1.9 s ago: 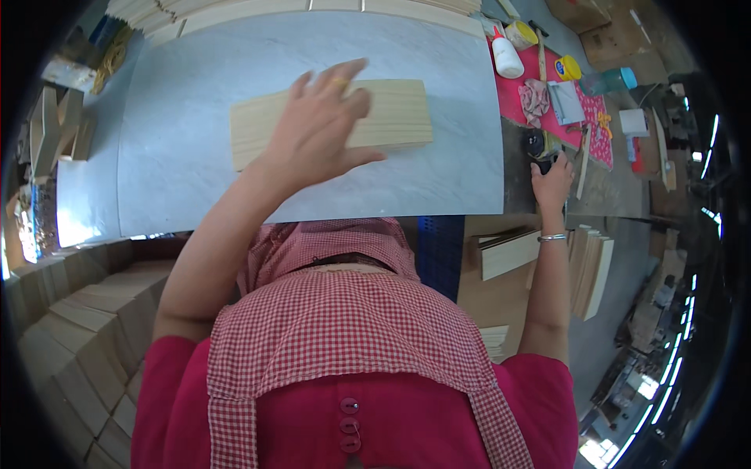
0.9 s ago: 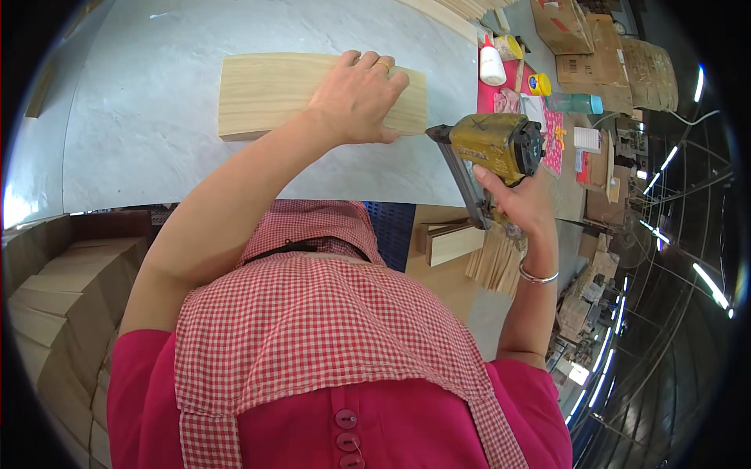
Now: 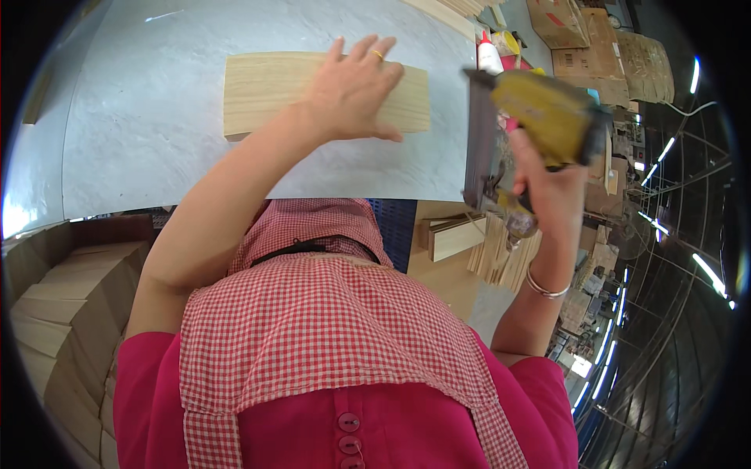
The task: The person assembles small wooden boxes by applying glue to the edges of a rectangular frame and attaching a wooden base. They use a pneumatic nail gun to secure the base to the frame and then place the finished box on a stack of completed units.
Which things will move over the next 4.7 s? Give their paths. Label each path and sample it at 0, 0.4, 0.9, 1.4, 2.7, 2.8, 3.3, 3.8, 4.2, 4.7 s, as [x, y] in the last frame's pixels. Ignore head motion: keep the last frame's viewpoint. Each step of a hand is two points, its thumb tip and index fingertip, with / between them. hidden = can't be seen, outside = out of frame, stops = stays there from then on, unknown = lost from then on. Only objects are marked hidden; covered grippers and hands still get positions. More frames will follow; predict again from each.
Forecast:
wooden box with base: [315, 94] [315, 94] [360, 98] [342, 92] [345, 90] [345, 90] [338, 86] [339, 84] [340, 83] [251, 77]
yellow pneumatic nail gun: [537, 127] [605, 199] [458, 312] hidden [463, 134] [462, 133] [386, 146] [360, 147] [365, 148] [388, 157]
left hand: [393, 117]/[385, 72] [316, 91]/[285, 44] [288, 113]/[270, 65] [244, 124]/[252, 80] [293, 127]/[298, 83] [293, 128]/[299, 82] [280, 140]/[277, 99] [282, 139]/[277, 98] [282, 138]/[279, 99] [248, 204]/[195, 144]
right hand: [513, 128]/[520, 134] [704, 257]/[690, 199] [447, 312]/[454, 308] [384, 343]/[390, 341] [449, 163]/[456, 162] [450, 160]/[458, 170] [388, 191]/[397, 169] [366, 197]/[374, 172] [368, 202]/[376, 176] [382, 203]/[391, 178]

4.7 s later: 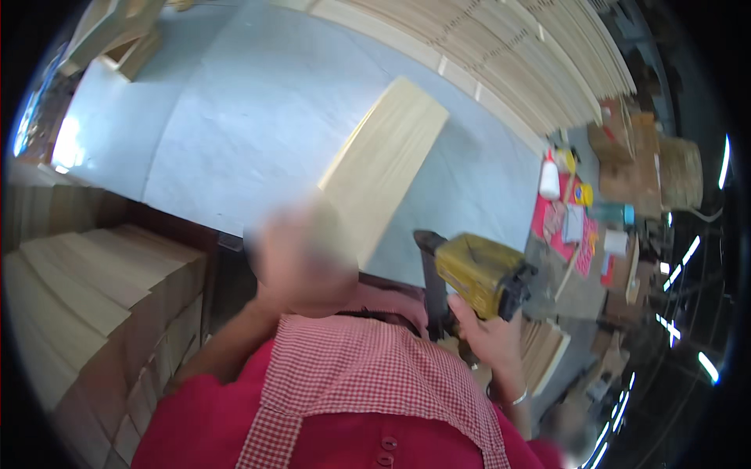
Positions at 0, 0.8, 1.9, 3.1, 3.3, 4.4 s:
wooden box with base: [378, 166] [409, 174] [406, 179] [395, 190] [396, 191] [433, 197]
yellow pneumatic nail gun: [476, 276] [490, 295] [505, 275] [533, 262] [531, 259] [518, 256]
left hand: [337, 268]/[310, 203] [356, 85]/[347, 86] [349, 83]/[342, 80] [430, 220]/[438, 164] [430, 220]/[438, 164] [402, 218]/[408, 158]
right hand: [451, 299]/[461, 280] [472, 315]/[482, 298] [487, 296]/[496, 284] [513, 271]/[516, 278] [512, 270]/[514, 272] [497, 266]/[500, 280]

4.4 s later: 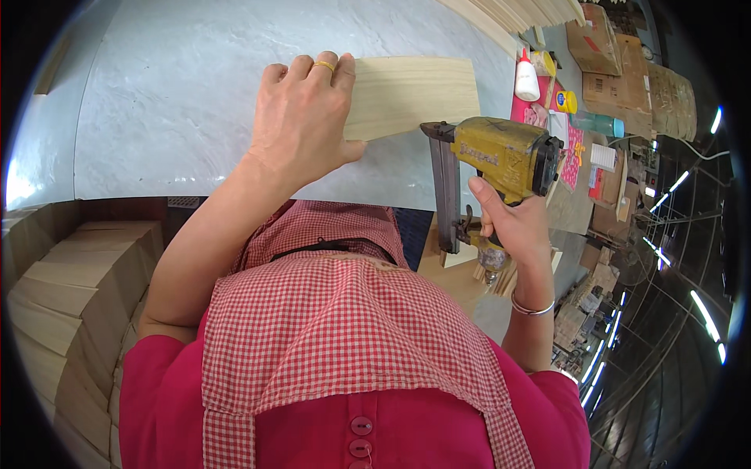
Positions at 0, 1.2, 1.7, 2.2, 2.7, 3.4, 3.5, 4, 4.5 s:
wooden box with base: [381, 98] [396, 96] [392, 89] [388, 82] [323, 65] [231, 73] [230, 73] [233, 71] [231, 93]
yellow pneumatic nail gun: [498, 162] [433, 189] [415, 140] [437, 137] [542, 165] [527, 166] stops
left hand: [347, 130]/[343, 59] [327, 155]/[333, 84] unknown
right hand: [472, 175]/[479, 192] [408, 226]/[417, 199] [388, 180]/[408, 162] [414, 169]/[429, 151] [522, 182]/[537, 175] [373, 141]/[373, 125] [326, 147]/[326, 126] [287, 81]/[298, 56] [277, 20]/[274, 28]

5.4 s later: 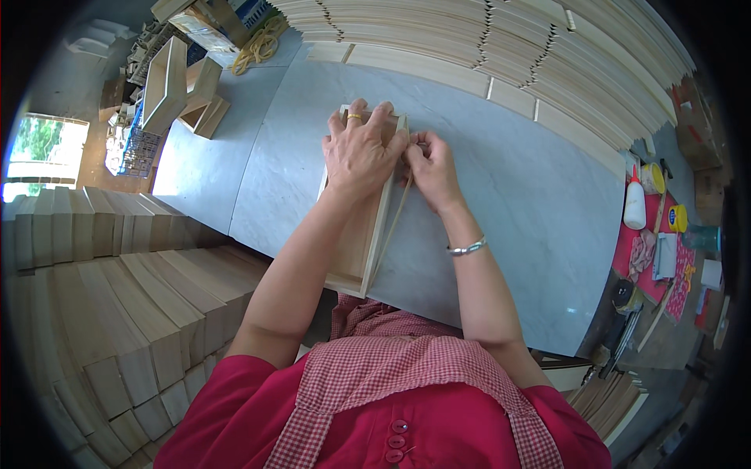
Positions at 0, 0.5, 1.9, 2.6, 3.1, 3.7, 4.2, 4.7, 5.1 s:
wooden box with base: [365, 209] [369, 218] [347, 205] [339, 207] [341, 204] [367, 167] [389, 170] [331, 173] [194, 183]
thin yellow band: [393, 225] [401, 205] hidden hidden hidden hidden hidden hidden hidden
left hand: [399, 135]/[384, 106] [405, 119]/[389, 96] [308, 223]/[316, 234] [308, 232]/[313, 244] [288, 236]/[300, 233] [339, 121]/[348, 124] [359, 86]/[361, 93] [344, 237]/[324, 205] [210, 197]/[201, 200]
right hand: [407, 143]/[405, 147] [383, 255]/[380, 261] [313, 253]/[301, 223] [322, 271]/[310, 234] [322, 271]/[312, 240] [352, 226]/[351, 218] [414, 198]/[426, 200] [381, 228]/[388, 211] [390, 256]/[392, 229]

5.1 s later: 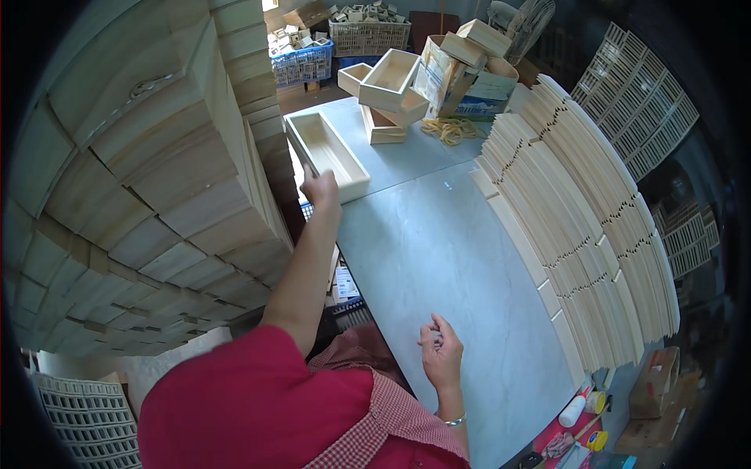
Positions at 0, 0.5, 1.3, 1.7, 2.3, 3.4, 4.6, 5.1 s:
wooden box with base: [326, 152] [328, 119] [338, 128] stops
foldable wooden frame strip: [532, 267] [532, 267] [522, 281] [518, 321] [512, 311] [473, 333] stops
left hand: [328, 174]/[314, 166] [322, 142]/[312, 143] [459, 200]/[479, 173] [464, 219]/[471, 215] [439, 261]/[443, 250] [418, 321]/[452, 277] [408, 313]/[451, 287] [419, 324]/[457, 287]
right hand: [423, 329]/[432, 316] [458, 357]/[467, 349] [549, 392]/[565, 382] [530, 440]/[536, 439] [498, 389]/[504, 378] [453, 351]/[468, 354] [411, 321]/[426, 308] [519, 467]/outside

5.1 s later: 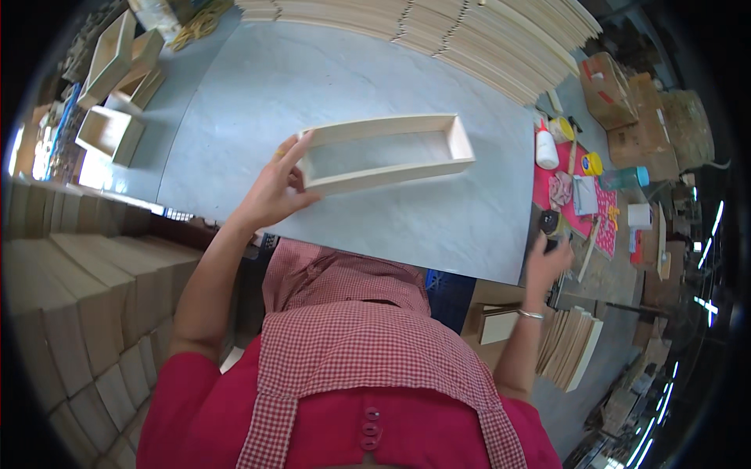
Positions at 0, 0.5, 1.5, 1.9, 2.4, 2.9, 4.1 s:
yellow pneumatic nail gun: [549, 229] [575, 225] [462, 247] [463, 244] [459, 248] [459, 247] [496, 233]
foldable wooden frame strip: [385, 152] [412, 133] [434, 140] [431, 142] [428, 125] [427, 125] [426, 135]
left hand: [315, 195]/[314, 130] [362, 177]/[344, 120] [381, 194]/[366, 125] [379, 195]/[367, 128] [381, 167]/[355, 123] [380, 168]/[354, 124] [375, 153]/[365, 144]
right hand: [544, 236]/[567, 235] [558, 242]/[566, 242] [418, 272]/[429, 253] [422, 275]/[422, 257] [417, 278]/[423, 261] [418, 277]/[424, 261] [463, 256]/[475, 249]

